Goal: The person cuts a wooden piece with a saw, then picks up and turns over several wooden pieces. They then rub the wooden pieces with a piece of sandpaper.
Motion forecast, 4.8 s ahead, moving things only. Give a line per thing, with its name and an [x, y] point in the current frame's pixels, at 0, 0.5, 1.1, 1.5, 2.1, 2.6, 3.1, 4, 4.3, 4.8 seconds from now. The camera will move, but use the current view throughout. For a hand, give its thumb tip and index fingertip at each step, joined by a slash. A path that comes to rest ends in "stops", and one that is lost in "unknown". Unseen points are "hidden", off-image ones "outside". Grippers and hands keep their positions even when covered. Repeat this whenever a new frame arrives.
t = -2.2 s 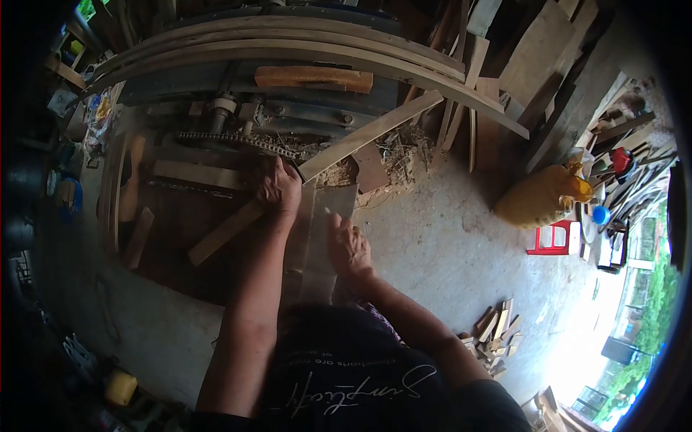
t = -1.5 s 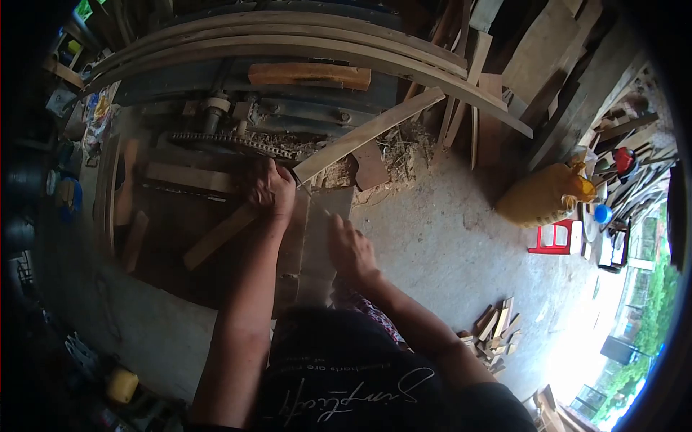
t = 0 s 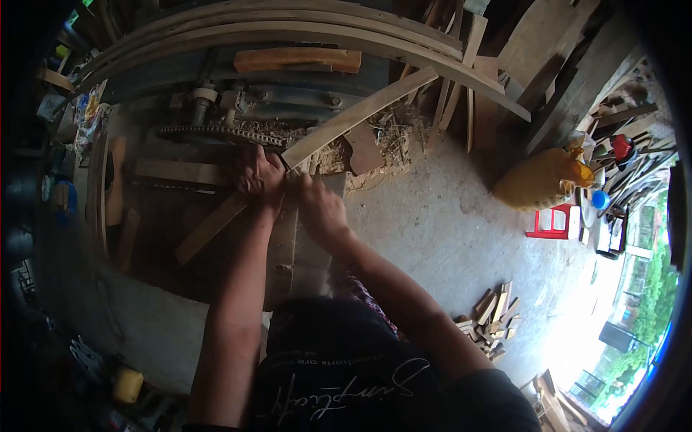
small hand saw with wrapped handle: [294, 171] [298, 177] [316, 181] [352, 187] [358, 225] [410, 231] [440, 254] [449, 270] [446, 273] [441, 263]
sawn wooden strip with streaked edge: [360, 113] [360, 113] [360, 113] [360, 113] [360, 113] [360, 113] [360, 113] [360, 113] [360, 113] [386, 146]
flat sawn wooden strip: [224, 216] [224, 216] [224, 210] [223, 210] [191, 237] [201, 236] stops
left hand: [265, 153]/[259, 155] [266, 151]/[260, 153] [267, 152]/[262, 154] [288, 157]/[270, 150] [258, 210]/[254, 214] unknown
right hand: [307, 197]/[307, 183] [313, 206]/[313, 191] [326, 210]/[331, 204] [369, 234]/[376, 233] [375, 262]/[383, 262] [416, 271]/[418, 274] [442, 292]/[447, 286] [441, 290]/[444, 289] [436, 286]/[440, 287] [433, 281]/[439, 275]

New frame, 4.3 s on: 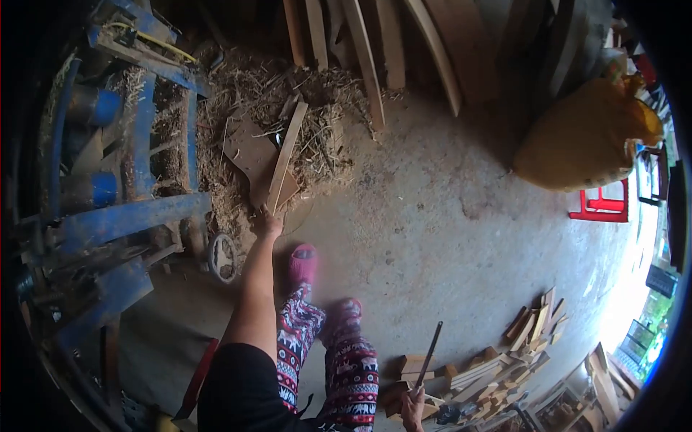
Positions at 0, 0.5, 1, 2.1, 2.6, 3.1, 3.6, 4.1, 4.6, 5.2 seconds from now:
small hand saw with wrapped handle: [426, 365] [415, 353] [417, 374] [375, 396] [377, 384] [337, 421] outside outside [80, 401] hidden
sawn wooden strip with streaked edge: [285, 158] [293, 155] [294, 278] hidden [31, 261] hidden hidden hidden hidden hidden
left hand: [279, 219]/[262, 204] [296, 204]/[286, 202] [294, 334]/[305, 326] unknown
right hand: [403, 394]/[410, 394] [396, 387]/[409, 376] [399, 413]/[409, 404] outside [365, 431]/[376, 423] outside outside outside unknown

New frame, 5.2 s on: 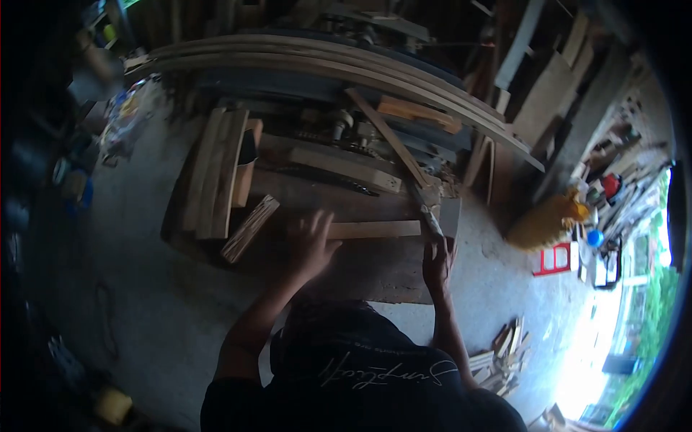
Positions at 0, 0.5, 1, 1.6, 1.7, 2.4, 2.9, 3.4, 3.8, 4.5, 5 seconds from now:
pale curved wooden slat: [201, 167] [201, 167] [201, 167] [200, 170] [201, 166] [354, 239] [363, 245] [352, 234] [382, 255] [385, 296] [378, 259]
light wooden slat: [214, 173] [214, 173] [214, 173] [213, 172] [213, 168] [357, 253] [366, 261] [317, 237] stops
darker wooden slat: [228, 174] [228, 174] [228, 174] [230, 169] [229, 167] [378, 273] [367, 279] [370, 277] hidden hidden [320, 251]
left hand: [333, 238]/[326, 217] [251, 215]/[247, 226] [190, 204]/[188, 199] [196, 211]/[204, 208] [199, 216]/[205, 210] [303, 256]/[310, 244] [320, 270]/[326, 263] [313, 258]/[316, 237] [341, 291]/[345, 262] [340, 284]/[359, 260] [272, 240]/[268, 216]
right hand: [428, 244]/[432, 236] [389, 274]/[389, 272] [272, 248]/[273, 252] [214, 221]/[221, 219] [214, 226]/[220, 217] [323, 292]/[332, 283] [347, 291]/[366, 286] [362, 285]/[383, 280] [385, 268]/[387, 266] [390, 293]/[388, 301] [380, 255]/[389, 257]

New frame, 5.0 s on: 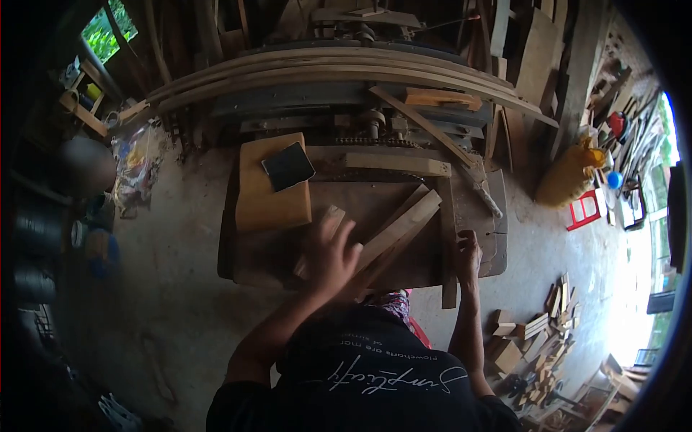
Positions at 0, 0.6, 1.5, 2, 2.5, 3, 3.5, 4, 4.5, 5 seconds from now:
pale curved wooden slat: [448, 243] [449, 241] [450, 239] [450, 239] [461, 250] [450, 249] [452, 248] [455, 246] [460, 245] [445, 255]
dark sandpaper sheet: [288, 167] [292, 166] [473, 252] [514, 268] [543, 254] [526, 281] [503, 274] [473, 264] [452, 249] [478, 226]
left hand: [359, 246]/[352, 224] [299, 184]/[286, 169] [457, 239]/[457, 241] [467, 266]/[469, 233] [459, 261]/[460, 242] [451, 254]/[447, 241] [550, 255]/[558, 245] [445, 281]/[450, 255] [418, 279]/[428, 261] [413, 280]/[416, 268]
right hand: [452, 238]/[459, 237] [452, 247]/[462, 240] [486, 259]/[474, 244] [526, 270]/[518, 264] [552, 252]/[544, 249] [536, 281]/[529, 277] [490, 284]/[490, 271] [471, 276]/[473, 264] [448, 266]/[458, 243] [478, 241]/[483, 222]

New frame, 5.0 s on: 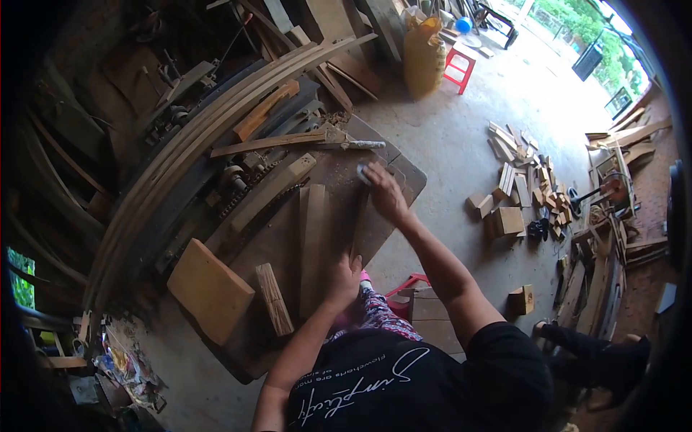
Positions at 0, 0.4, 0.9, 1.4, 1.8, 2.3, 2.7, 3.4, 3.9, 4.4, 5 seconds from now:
pale curved wooden slat: [361, 221] [363, 215] [366, 208] [368, 203] [376, 200] [377, 200] [377, 200] [375, 195] [365, 183] [364, 185] [370, 182]
dark sandpaper sheet: [367, 175] [384, 162] [408, 173] stops
left hand: [357, 260]/[351, 249] [360, 258]/[351, 246] [367, 252]/[350, 231] [367, 247]/[349, 226] [376, 242]/[358, 222] [376, 241]/[360, 221] [374, 240]/[358, 220] [366, 232]/[354, 216] [347, 215]/[341, 204] [354, 209]/[345, 201] [363, 201]/[352, 194]
right hand: [375, 186]/[365, 170] [387, 171]/[378, 158] [382, 181]/[384, 170] [382, 180]/[383, 173] [392, 173]/[393, 168] [392, 170]/[397, 172] [389, 172]/[393, 171] [395, 166]/[397, 168] [395, 160]/[396, 163] [394, 159]/[396, 157] [405, 149]/[400, 151]

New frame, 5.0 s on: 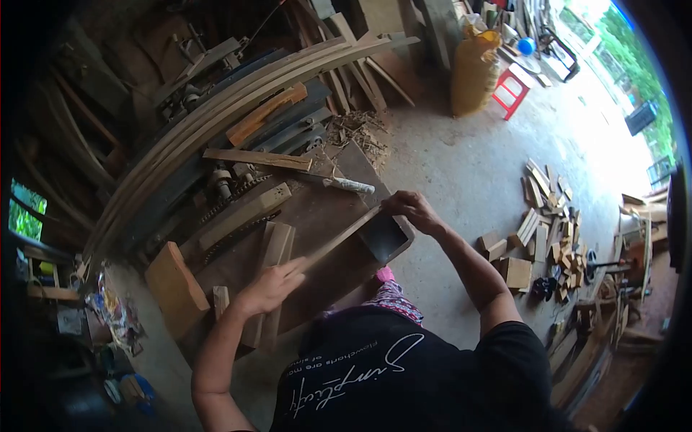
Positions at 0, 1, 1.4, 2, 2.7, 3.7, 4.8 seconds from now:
pale curved wooden slat: [330, 244] [350, 249] [345, 251] [345, 257] [345, 255] [342, 246] [343, 253]
dark sandpaper sheet: [384, 235] [386, 234] [394, 228] [364, 233] [363, 221] [340, 263] [378, 219]
left hand: [303, 276]/[301, 257] [337, 292]/[323, 274] [331, 293]/[318, 278] [328, 288]/[329, 301] [326, 286]/[330, 294] [315, 284]/[317, 298] [332, 278]/[320, 264]
right hand: [392, 206]/[387, 205] [390, 260]/[383, 222] [407, 238]/[394, 215] [378, 235]/[365, 216] [375, 232]/[364, 214] [354, 263]/[340, 251] [388, 223]/[375, 206]

